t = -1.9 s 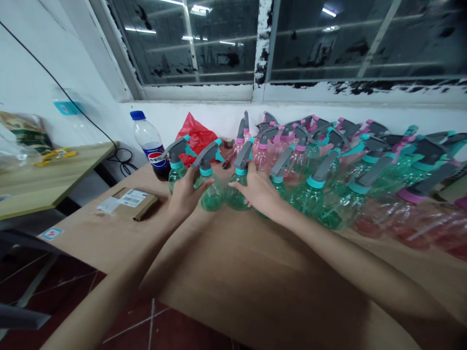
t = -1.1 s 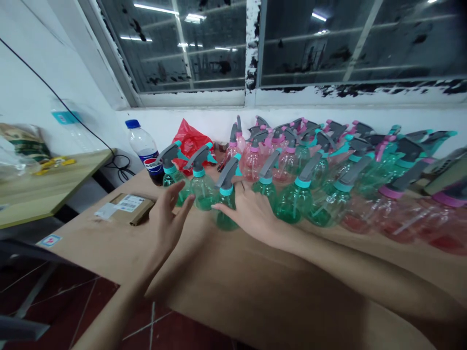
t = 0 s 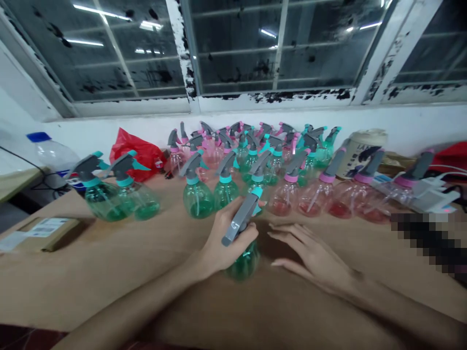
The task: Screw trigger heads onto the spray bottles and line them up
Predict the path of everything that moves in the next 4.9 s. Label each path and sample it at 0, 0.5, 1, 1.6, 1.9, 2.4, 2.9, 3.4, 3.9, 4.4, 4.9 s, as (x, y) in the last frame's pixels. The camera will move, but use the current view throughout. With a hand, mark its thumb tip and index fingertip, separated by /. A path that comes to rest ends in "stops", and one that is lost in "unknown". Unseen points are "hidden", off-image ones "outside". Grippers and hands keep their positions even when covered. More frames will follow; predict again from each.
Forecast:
green spray bottle with grey trigger: (242, 243) (270, 224) (269, 223) (269, 223) (269, 221) (270, 219) (269, 220) stops
left hand: (254, 226)/(265, 208) (279, 213)/(274, 218) (278, 213)/(280, 216) (280, 213)/(284, 208) (280, 216)/(289, 196) (277, 213)/(274, 212) (276, 213)/(283, 209) (276, 216)/(275, 215) (273, 216)/(274, 216) (274, 214)/(277, 214) (273, 215)/(277, 209)
right hand: (277, 264)/(269, 237) (303, 250)/(292, 231) (304, 250)/(292, 236) (305, 249)/(293, 235) (306, 249)/(293, 234) stops

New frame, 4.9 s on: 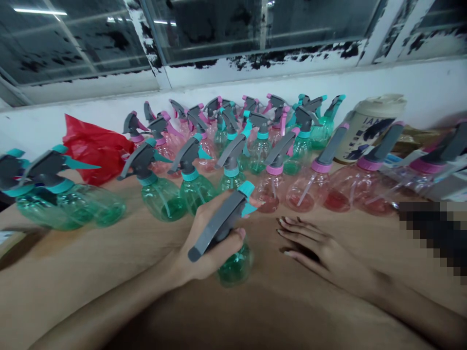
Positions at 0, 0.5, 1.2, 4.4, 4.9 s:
green spray bottle with grey trigger: (230, 241) (232, 240) hidden (230, 241) (204, 255)
left hand: (240, 231)/(244, 224) (241, 233)/(253, 215) unknown

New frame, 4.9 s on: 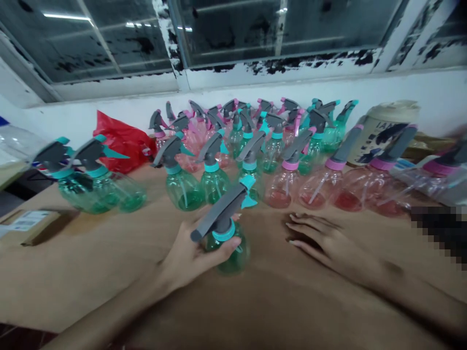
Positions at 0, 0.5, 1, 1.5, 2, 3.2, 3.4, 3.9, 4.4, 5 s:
green spray bottle with grey trigger: (226, 234) (175, 215) (140, 202) (145, 189) (141, 188) (143, 180) stops
green spray bottle with grey trigger: (179, 179) (179, 179) (178, 185) (183, 186) (180, 195) (196, 262) (223, 256) (263, 232) (267, 229) (266, 227)
right hand: (297, 244)/(287, 225) (228, 229)/(227, 211) (162, 194)/(184, 167) (163, 189)/(189, 169) (159, 200)/(189, 180) (172, 294)/(205, 237) (225, 304)/(236, 242) (306, 251)/(294, 229) (307, 248)/(294, 234) (310, 245)/(296, 237)

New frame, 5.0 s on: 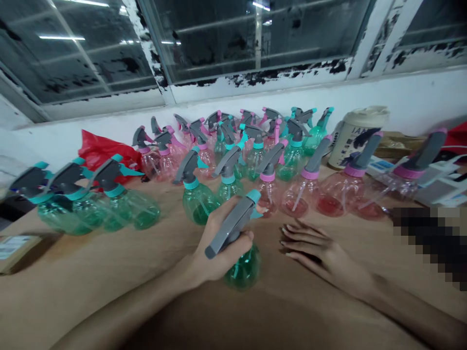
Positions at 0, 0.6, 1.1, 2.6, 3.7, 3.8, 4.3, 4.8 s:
green spray bottle with grey trigger: (239, 247) (239, 244) (240, 244) (237, 240) stops
left hand: (249, 233)/(243, 233) (251, 237)/(257, 226) (249, 234)/(251, 231) (247, 231)/(255, 223) (246, 227)/(252, 225) (245, 227)/(246, 227) (244, 229)/(244, 229) (247, 227)/(241, 228)

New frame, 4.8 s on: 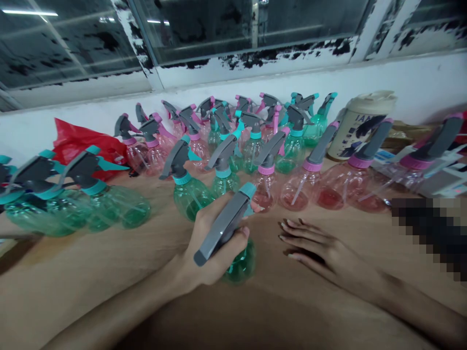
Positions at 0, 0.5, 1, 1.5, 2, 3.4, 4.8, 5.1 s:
green spray bottle with grey trigger: (232, 240) (232, 240) (232, 239) (232, 238) (232, 239) (234, 239) (133, 231) (143, 216)
green spray bottle with grey trigger: (187, 189) (187, 189) (187, 189) (187, 189) (187, 189) (187, 189) (171, 201) (178, 198)
left hand: (244, 227)/(238, 229) (245, 228)/(249, 225) (243, 228)/(237, 232) (241, 227)/(247, 222) (245, 227)/(243, 223) (256, 231)/(255, 196) (131, 233)/(126, 226) (142, 216)/(132, 206)
right hand: (296, 257)/(281, 246) (296, 257)/(281, 246) (296, 258)/(281, 245) (296, 257)/(281, 245) (296, 257)/(281, 246) (294, 258)/(280, 246) (179, 209)/(192, 178) (171, 203)/(195, 178)

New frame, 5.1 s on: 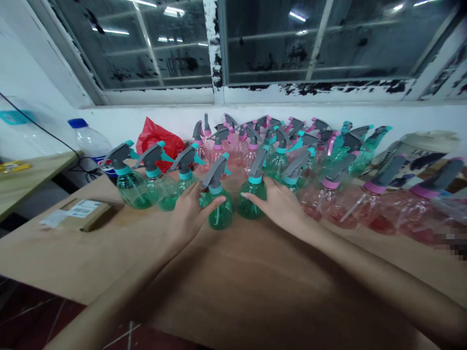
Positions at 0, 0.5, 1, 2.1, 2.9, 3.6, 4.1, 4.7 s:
green spray bottle with grey trigger: (217, 199) (220, 189) (220, 188) (220, 183) stops
green spray bottle with grey trigger: (253, 190) (254, 191) (254, 195) (278, 237) hidden (337, 227) (337, 223) (334, 223)
left hand: (223, 198)/(212, 189) (226, 187)/(218, 180) (225, 190)/(216, 179) (282, 236)/(267, 199) unknown
right hand: (246, 193)/(260, 177) (246, 194)/(260, 180) (244, 200)/(261, 187) (264, 243)/(276, 222) (338, 266)/(326, 242) (339, 261)/(326, 239) stops

